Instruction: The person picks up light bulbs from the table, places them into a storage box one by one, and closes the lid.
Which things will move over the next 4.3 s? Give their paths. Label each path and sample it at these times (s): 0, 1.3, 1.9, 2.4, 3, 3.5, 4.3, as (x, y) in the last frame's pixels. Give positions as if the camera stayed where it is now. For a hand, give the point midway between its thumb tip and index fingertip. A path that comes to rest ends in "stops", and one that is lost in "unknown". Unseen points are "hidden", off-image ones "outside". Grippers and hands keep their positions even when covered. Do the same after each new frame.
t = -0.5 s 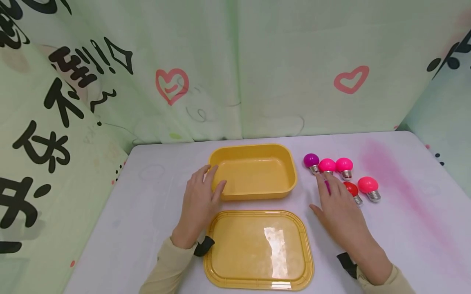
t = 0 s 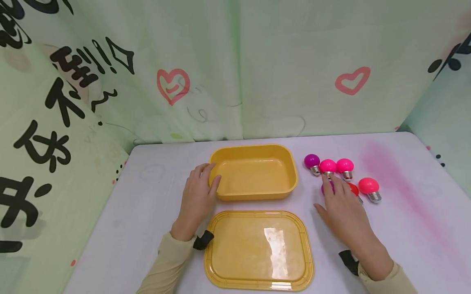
purple light bulb: (327, 189) (327, 188) (324, 192) (321, 190) (310, 176) (302, 170) (289, 161)
right hand: (323, 193) (324, 195) (324, 194) (322, 192) (312, 178) (304, 172) (292, 162)

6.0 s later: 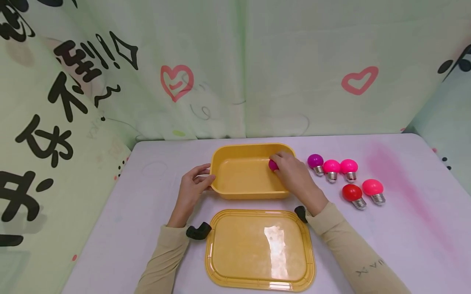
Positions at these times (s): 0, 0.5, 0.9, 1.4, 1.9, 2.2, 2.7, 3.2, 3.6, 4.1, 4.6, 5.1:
purple light bulb: (316, 163) (316, 163) (316, 163) (316, 163) (316, 163) (316, 163) (316, 163) (310, 162) (308, 162) (306, 162) (305, 160) (301, 155)
right hand: (278, 165) (278, 164) (281, 160) (290, 159) (298, 158) (303, 158) (309, 157) (312, 159) (312, 161) (311, 161) (310, 159) (306, 156)

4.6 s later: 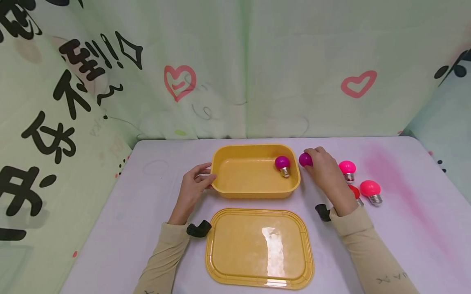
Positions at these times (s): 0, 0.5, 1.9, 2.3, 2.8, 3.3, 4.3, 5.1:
purple light bulb: (305, 160) (302, 155) (272, 170) (270, 173) (268, 174) (272, 174) stops
right hand: (310, 160) (306, 156) (277, 170) (274, 174) (273, 174) (275, 172) (301, 165) (321, 164)

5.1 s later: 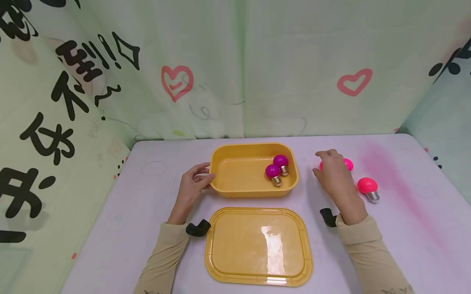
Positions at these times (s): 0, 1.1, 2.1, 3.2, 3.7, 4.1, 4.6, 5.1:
pink light bulb: (323, 167) (327, 165) (320, 168) (299, 156) (280, 157) (269, 163) (260, 167) (257, 170)
right hand: (319, 163) (330, 164) (323, 168) (302, 156) (285, 157) (274, 163) (265, 168) (261, 170)

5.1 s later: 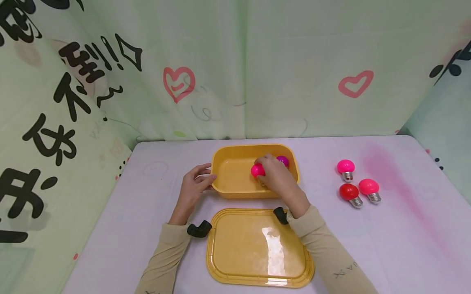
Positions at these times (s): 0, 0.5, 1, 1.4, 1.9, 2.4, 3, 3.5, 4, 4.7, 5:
pink light bulb: (258, 171) (256, 173) (254, 175) (244, 187) stops
right hand: (262, 171) (260, 172) (260, 172) (267, 171) (278, 171) (292, 174) (312, 171) (324, 175) (333, 182) (343, 188) (345, 190)

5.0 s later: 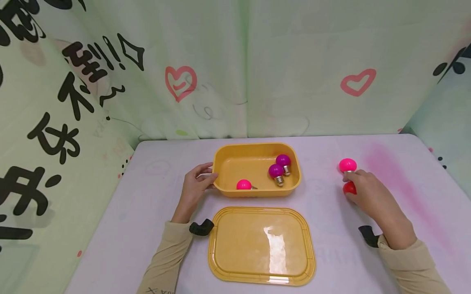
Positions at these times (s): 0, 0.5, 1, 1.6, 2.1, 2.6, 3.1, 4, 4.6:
red light bulb: (350, 189) (348, 188) (335, 178) (317, 169) (301, 165) (286, 167) (272, 171) (262, 175) (258, 178)
right hand: (347, 188) (347, 188) (333, 179) (316, 169) (301, 166) (287, 168) (274, 171) (264, 176) (264, 174)

